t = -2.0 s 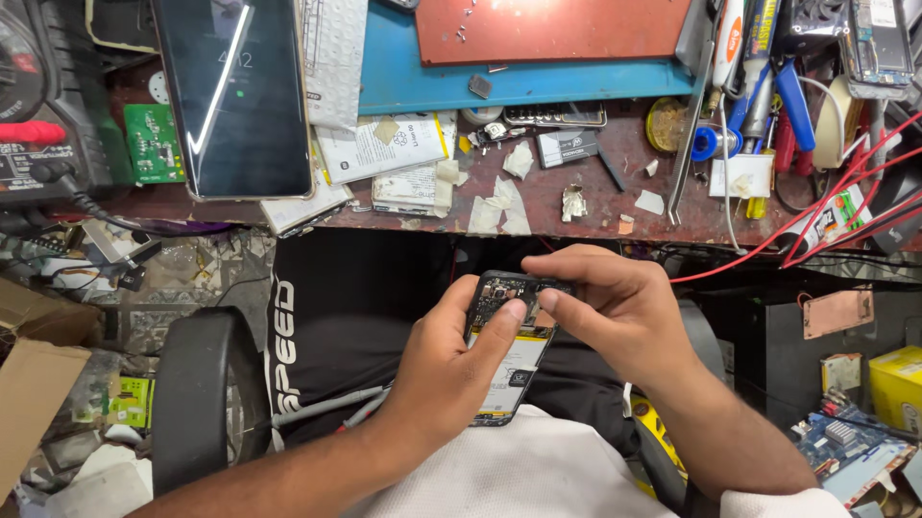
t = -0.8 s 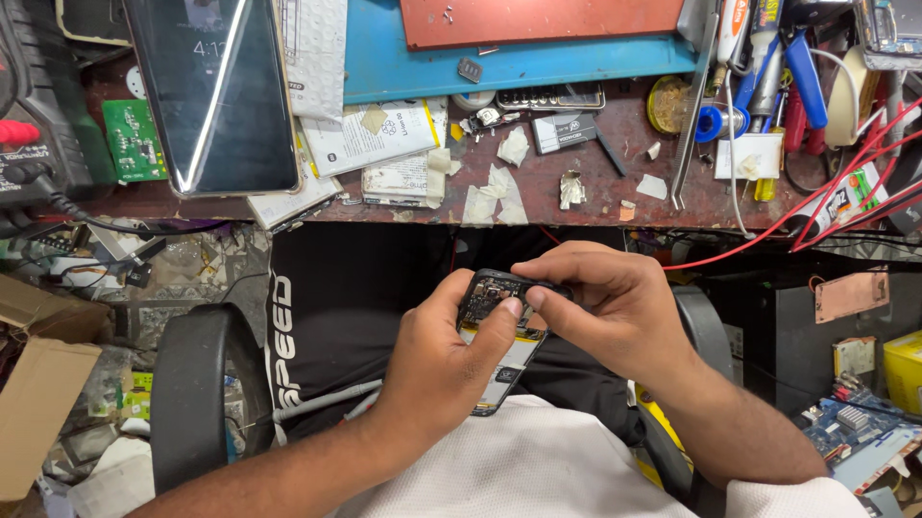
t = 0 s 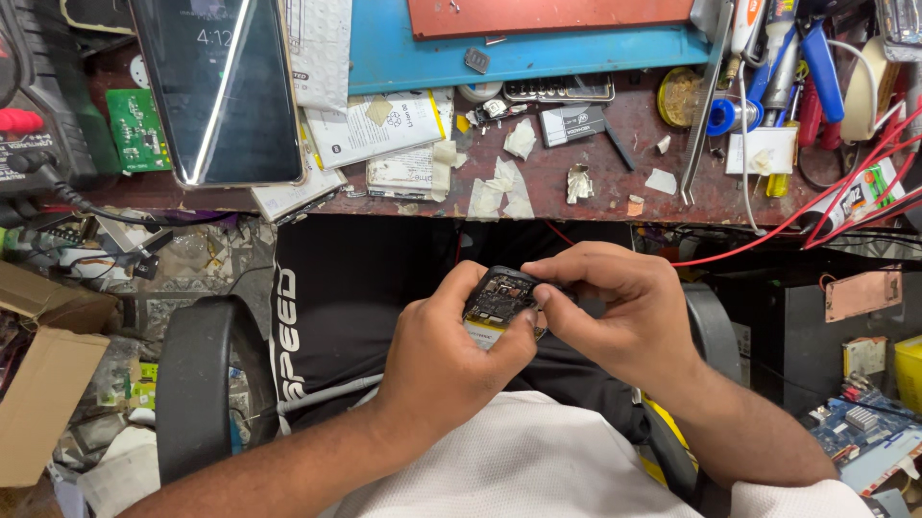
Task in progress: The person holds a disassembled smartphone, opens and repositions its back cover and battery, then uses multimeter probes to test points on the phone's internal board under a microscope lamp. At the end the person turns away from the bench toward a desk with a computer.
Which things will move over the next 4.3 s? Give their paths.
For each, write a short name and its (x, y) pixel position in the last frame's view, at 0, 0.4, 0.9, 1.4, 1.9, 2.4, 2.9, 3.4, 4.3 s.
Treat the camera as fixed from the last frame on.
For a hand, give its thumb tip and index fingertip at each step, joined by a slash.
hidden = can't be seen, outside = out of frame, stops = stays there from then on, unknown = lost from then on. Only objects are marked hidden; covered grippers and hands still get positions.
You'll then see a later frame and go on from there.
black Realme smartphone with back removed: (494, 325) (508, 315) (524, 312) (533, 311) (531, 307) (517, 300) (511, 300) (525, 308) (531, 305)
left hand: (529, 316)/(500, 311) (552, 301)/(519, 301) (569, 304)/(536, 296) (579, 303)/(547, 291) (569, 299)/(546, 289) (556, 290)/(527, 282) (546, 288)/(507, 303) (514, 261)/(532, 261) (526, 266)/(530, 266)
right hand: (545, 294)/(532, 273) (563, 283)/(551, 260) (582, 283)/(566, 259) (598, 281)/(579, 254) (592, 275)/(570, 250) (577, 270)/(558, 243) (570, 277)/(551, 252) (562, 266)/(562, 241) (550, 256)/(570, 256)

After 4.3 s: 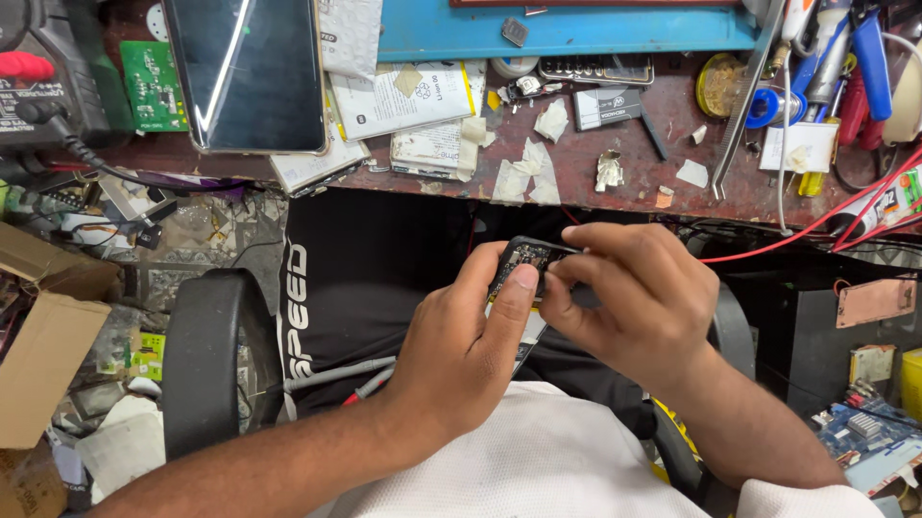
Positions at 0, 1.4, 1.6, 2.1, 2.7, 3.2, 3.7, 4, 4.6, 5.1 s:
black Realme smartphone with back removed: (527, 312) (515, 321) (516, 283) (523, 265) (525, 270) (514, 269) (529, 274) (536, 271) (528, 271) (529, 272)
left hand: (525, 275)/(530, 272) (488, 267)/(513, 274) (476, 259)/(505, 216) (474, 281)/(509, 222) (496, 308)/(515, 240) (490, 311)/(513, 230) (500, 347)/(526, 225) (507, 347)/(535, 230) (509, 342)/(526, 233) (499, 340)/(526, 223)
right hand: (551, 264)/(570, 266) (600, 245)/(603, 195) (550, 297)/(590, 193) (502, 337)/(572, 221) (502, 338)/(549, 234) (495, 343)/(540, 231) (507, 344)/(506, 274) stops

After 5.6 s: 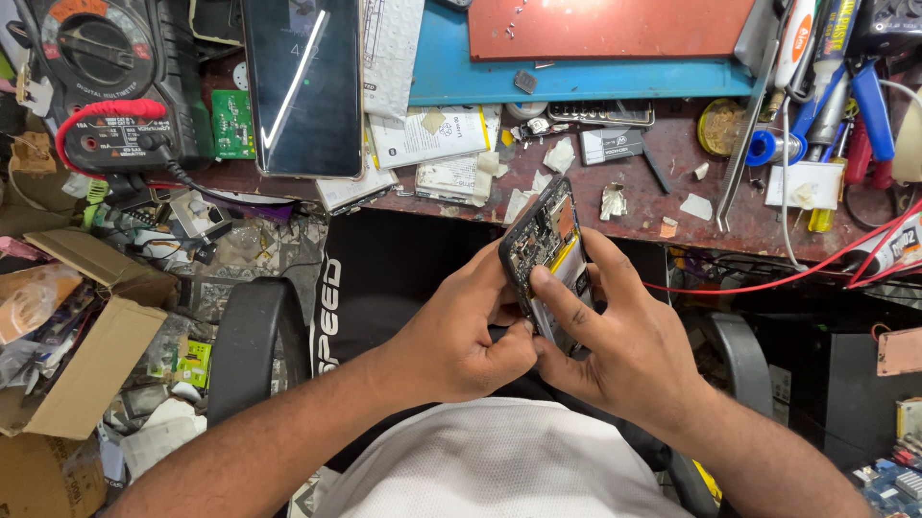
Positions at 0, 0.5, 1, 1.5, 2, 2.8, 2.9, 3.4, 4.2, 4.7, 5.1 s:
black Realme smartphone with back removed: (550, 268) (550, 266) (548, 268) (548, 271) (542, 271) (534, 275) (532, 276) (563, 283) (564, 242) (559, 246) (554, 249)
left hand: (522, 330)/(554, 232) (519, 331)/(549, 232) (517, 331)/(546, 235) (515, 335)/(541, 227) (511, 337)/(536, 237) (500, 340)/(532, 253) (498, 343)/(525, 241) (502, 328)/(510, 208) (517, 318)/(518, 262) (511, 312)/(501, 229) (512, 310)/(495, 224)
right hand: (537, 345)/(534, 272) (539, 343)/(535, 271) (533, 340)/(531, 271) (528, 341)/(530, 274) (520, 346)/(521, 274) (515, 351)/(514, 281) (513, 350)/(513, 280) (605, 320)/(552, 240) (630, 247)/(534, 215) (623, 254)/(531, 219) (627, 253)/(525, 222)

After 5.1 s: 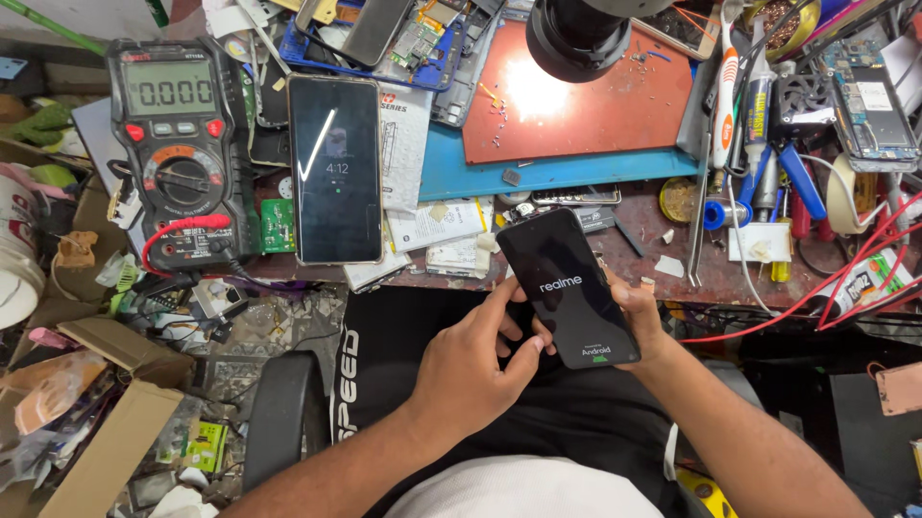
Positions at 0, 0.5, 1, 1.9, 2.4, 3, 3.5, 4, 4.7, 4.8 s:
black Realme smartphone with back removed: (568, 288) (566, 287) (563, 289) (555, 287) (553, 286) stops
left hand: (536, 346)/(512, 270) (537, 348)/(515, 275) (526, 339)/(516, 284) (515, 327)/(511, 288) (516, 331)/(507, 282) (517, 333)/(505, 282) (499, 304)/(501, 282) stops
right hand: (634, 286)/(537, 267) (627, 290)/(534, 262) (629, 288)/(535, 257) (607, 293)/(530, 256) (604, 294)/(527, 260) (601, 294)/(526, 262) (598, 296)/(525, 263) (593, 295)/(520, 265) (598, 294)/(519, 260) (595, 293)/(521, 256)

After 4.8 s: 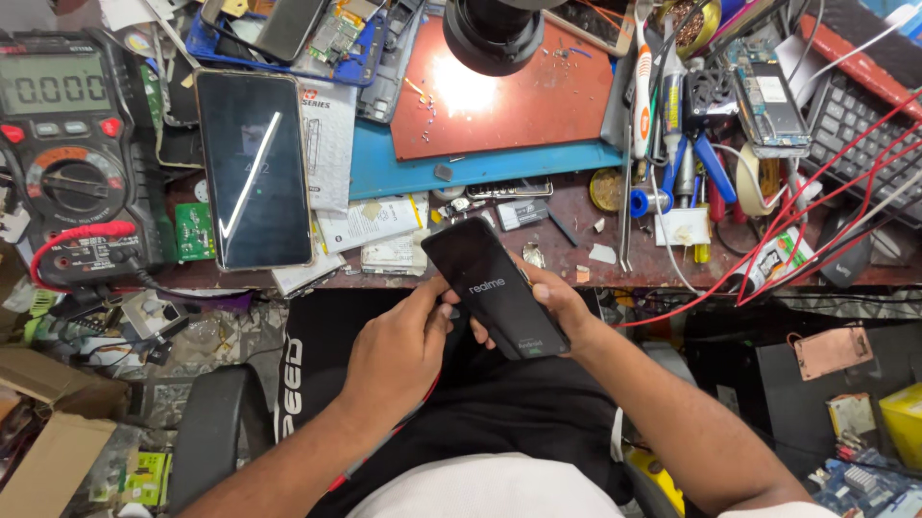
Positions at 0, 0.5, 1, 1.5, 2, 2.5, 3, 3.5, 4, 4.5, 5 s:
left hand: (446, 308)/(449, 285) (447, 311)/(450, 286) (448, 312)/(447, 280) (451, 312)/(451, 280) (455, 318)/(448, 274) (461, 320)/(448, 275) (474, 326)/(454, 269) (479, 328)/(457, 270) stops

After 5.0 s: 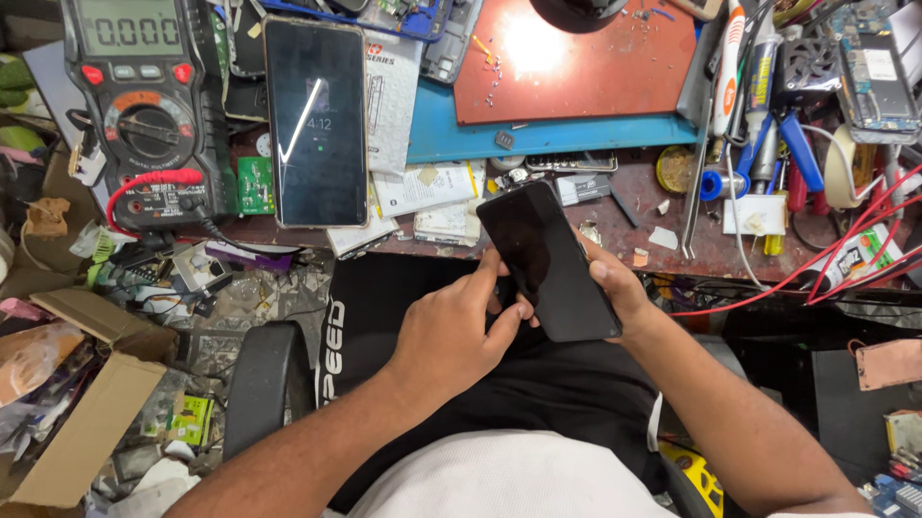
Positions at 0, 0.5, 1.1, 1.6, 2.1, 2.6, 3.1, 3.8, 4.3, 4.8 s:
left hand: (519, 310)/(497, 248) (519, 310)/(497, 246) (452, 248)/(438, 261) (453, 249)/(438, 239) (445, 256)/(443, 244) (443, 237)/(431, 244) (477, 275)/(450, 289) (463, 314)/(474, 312) (475, 301)/(462, 305) (494, 304)/(478, 307)

